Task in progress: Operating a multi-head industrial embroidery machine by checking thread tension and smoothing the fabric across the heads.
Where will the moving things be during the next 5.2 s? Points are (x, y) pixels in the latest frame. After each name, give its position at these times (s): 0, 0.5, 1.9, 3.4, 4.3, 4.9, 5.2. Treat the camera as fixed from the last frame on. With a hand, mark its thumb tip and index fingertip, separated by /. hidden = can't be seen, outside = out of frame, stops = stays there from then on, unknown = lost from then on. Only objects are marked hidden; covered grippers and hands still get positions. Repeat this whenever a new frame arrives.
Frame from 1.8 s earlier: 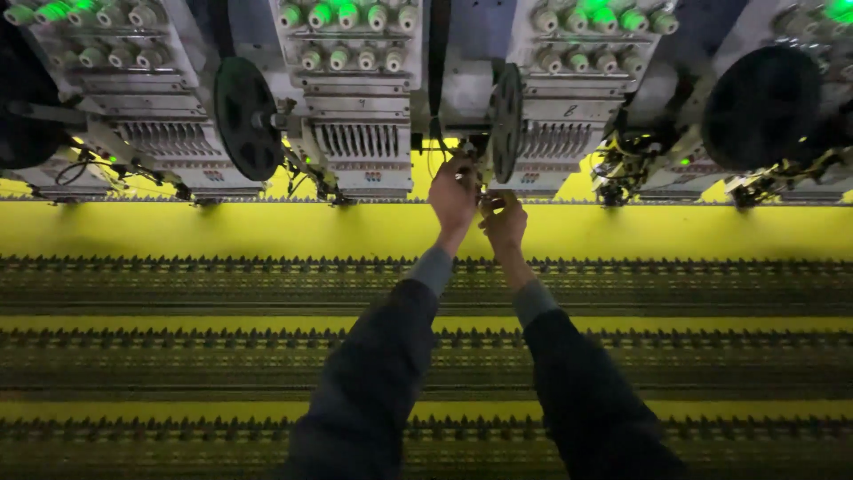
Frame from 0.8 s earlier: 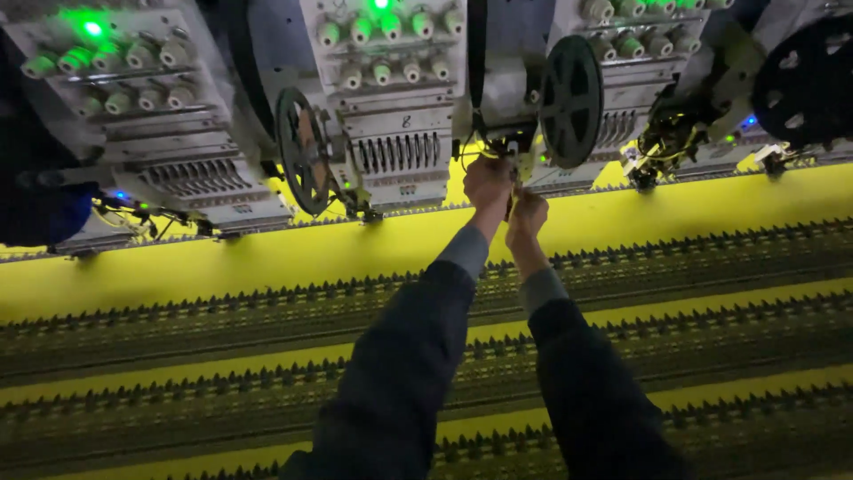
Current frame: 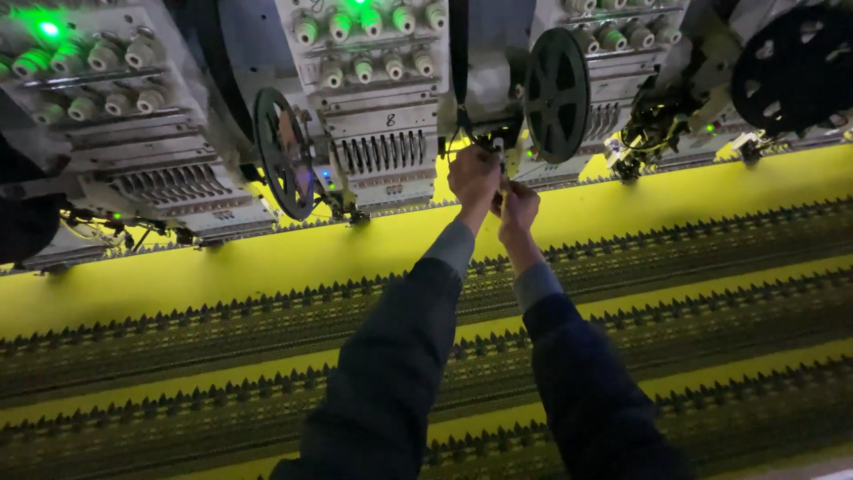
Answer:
left hand: (496, 154)/(496, 162) (482, 149)/(479, 153) (659, 176)/(678, 153) (638, 198)/(649, 170) (620, 226)/(631, 200) (608, 242)/(624, 226) (606, 243)/(621, 225)
right hand: (501, 180)/(496, 182) (488, 191)/(488, 191) (680, 142)/(674, 147) (680, 145)/(669, 156) (675, 154)/(669, 152) (671, 156)/(676, 157) (659, 155)/(668, 156)

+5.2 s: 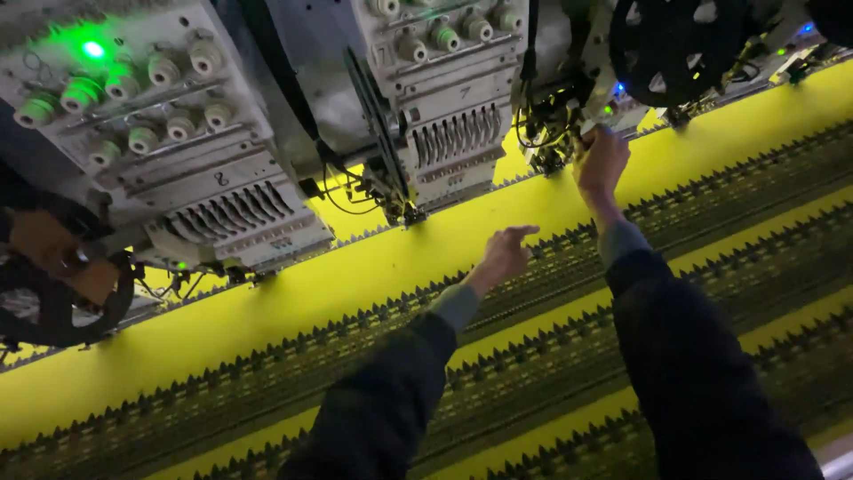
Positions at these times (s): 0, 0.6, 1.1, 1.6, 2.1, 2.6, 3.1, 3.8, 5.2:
left hand: (530, 252)/(544, 228) (516, 249)/(509, 213) (400, 348)/(386, 306) outside/(579, 462) outside outside outside outside outside
right hand: (574, 144)/(582, 144) (550, 197)/(554, 197) (406, 330)/(415, 294) (528, 443)/(535, 393) (767, 466)/(777, 413) outside outside outside outside

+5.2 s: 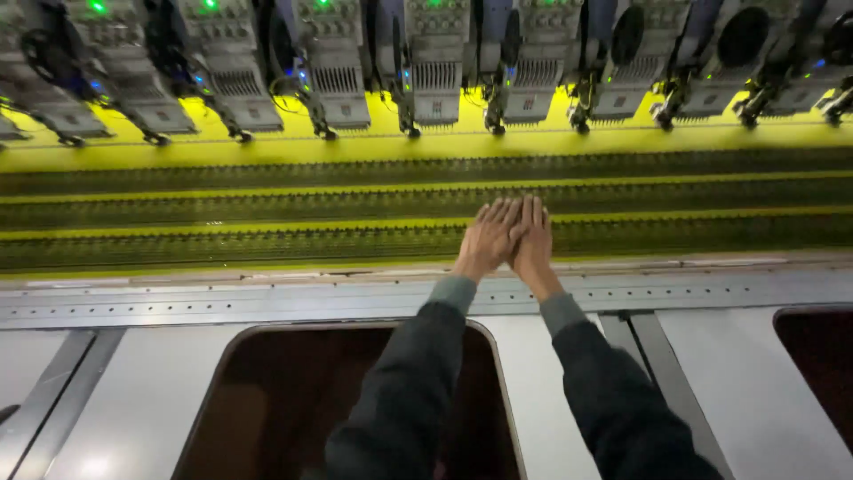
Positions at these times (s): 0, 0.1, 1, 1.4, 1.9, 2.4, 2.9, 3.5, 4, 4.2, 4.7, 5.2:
small yellowish thread snips: hidden hidden hidden (494, 154) (500, 118) (507, 118) (508, 117) (518, 125) (494, 137) (472, 143) (469, 122) (468, 124)
left hand: (526, 230)/(519, 202) (524, 217)/(519, 191) (495, 117)/(500, 112) (495, 91)/(498, 94) (498, 106)/(495, 105) (500, 93)/(498, 100) (503, 90)/(504, 93) (476, 138)/(476, 126) (434, 116)/(430, 119) (439, 106)/(436, 109) (459, 101)/(458, 106) (459, 102)/(457, 109)
right hand: (507, 242)/(517, 205) (506, 224)/(515, 191) (497, 158)/(501, 146) (495, 152)/(493, 149) (500, 119)/(498, 121) (506, 113)/(507, 117) (508, 113)/(506, 117) (515, 125)/(524, 122) (491, 136)/(491, 139) (467, 139)/(467, 144) (465, 120)/(460, 125) (463, 125)/(462, 125)

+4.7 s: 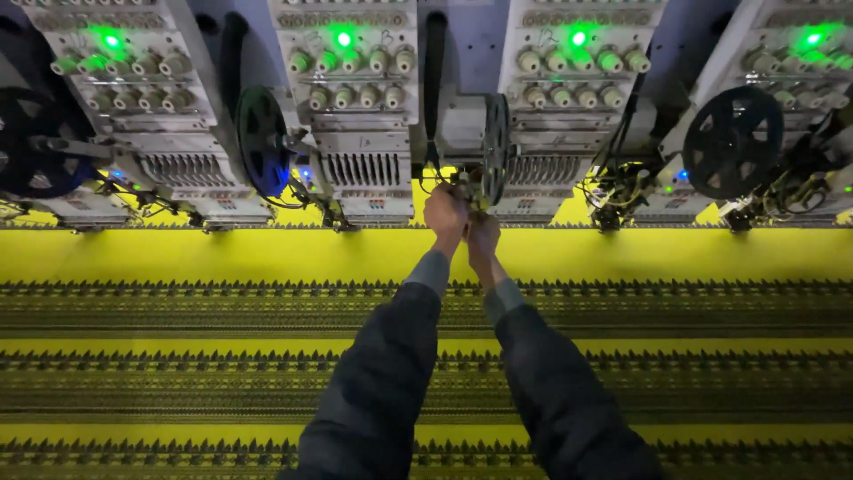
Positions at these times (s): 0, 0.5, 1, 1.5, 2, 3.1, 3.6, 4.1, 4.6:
small yellowish thread snips: (475, 217) (474, 216) (472, 211) (529, 220) (511, 247) hidden hidden hidden hidden
left hand: (460, 191)/(459, 195) (461, 191)/(456, 198) (458, 188)/(451, 195) (522, 196)/(515, 205) (392, 224)/(404, 225) (432, 194)/(434, 199) (439, 193)/(446, 199) (454, 195)/(457, 207) (371, 204)/(370, 205)
right hand: (468, 216)/(461, 219) (465, 217)/(464, 216) (460, 220)/(459, 214) (520, 220)/(518, 220) (498, 242)/(498, 247) (448, 214)/(449, 211) (455, 210)/(461, 213) (456, 222)/(458, 220) (405, 229)/(402, 232)

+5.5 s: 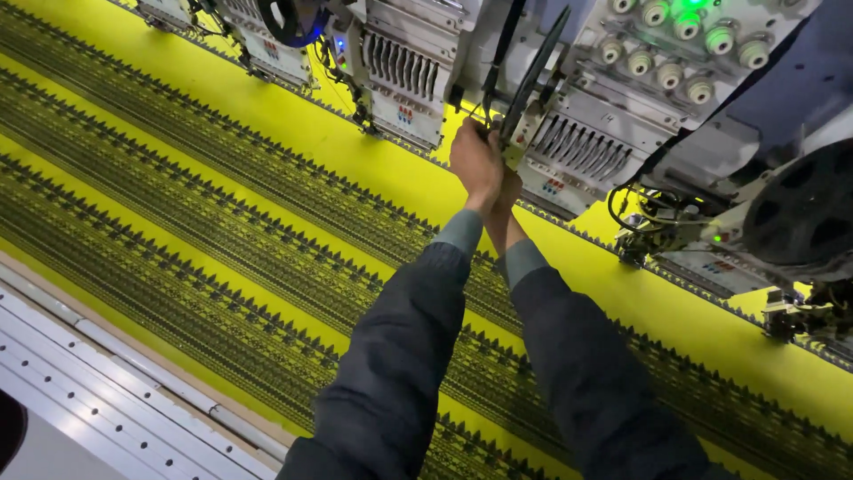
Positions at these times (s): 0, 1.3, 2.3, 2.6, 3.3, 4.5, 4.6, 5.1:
left hand: (495, 132)/(488, 134) (485, 127)/(484, 130) (560, 313)/(544, 273) outside outside outside outside outside
right hand: (494, 166)/(491, 168) (488, 162)/(492, 158) (564, 320)/(572, 283) outside outside outside outside outside

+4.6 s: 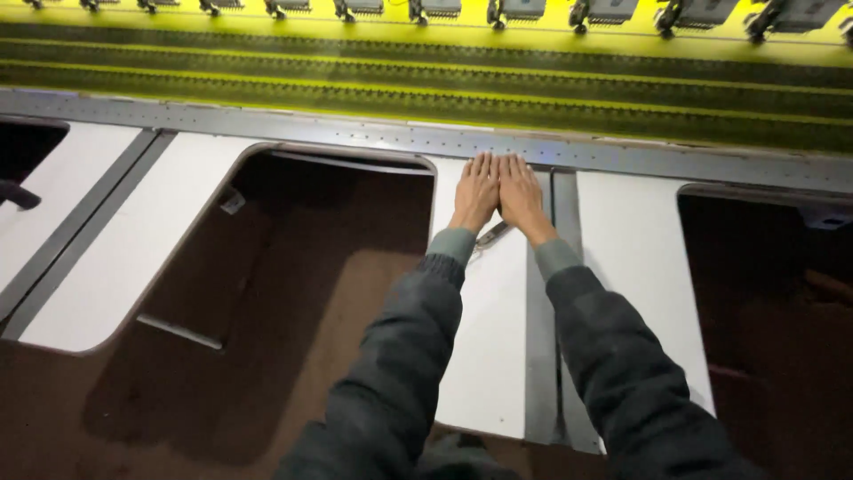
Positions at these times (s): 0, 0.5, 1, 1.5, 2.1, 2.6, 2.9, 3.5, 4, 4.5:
left hand: (499, 181)/(497, 157) (458, 145)/(459, 123) (441, 100)/(448, 82) (461, 62)/(467, 47) (480, 32)/(486, 16) outside outside outside/(502, 3) outside outside
right hand: (502, 193)/(503, 158) (461, 160)/(464, 127) (450, 125)/(457, 90) (465, 89)/(473, 55) (481, 44)/(487, 15) (499, 12)/(501, 9) (512, 0)/(509, 10) (509, 7)/(508, 15) (506, 11)/(507, 15) (500, 14)/(499, 16)

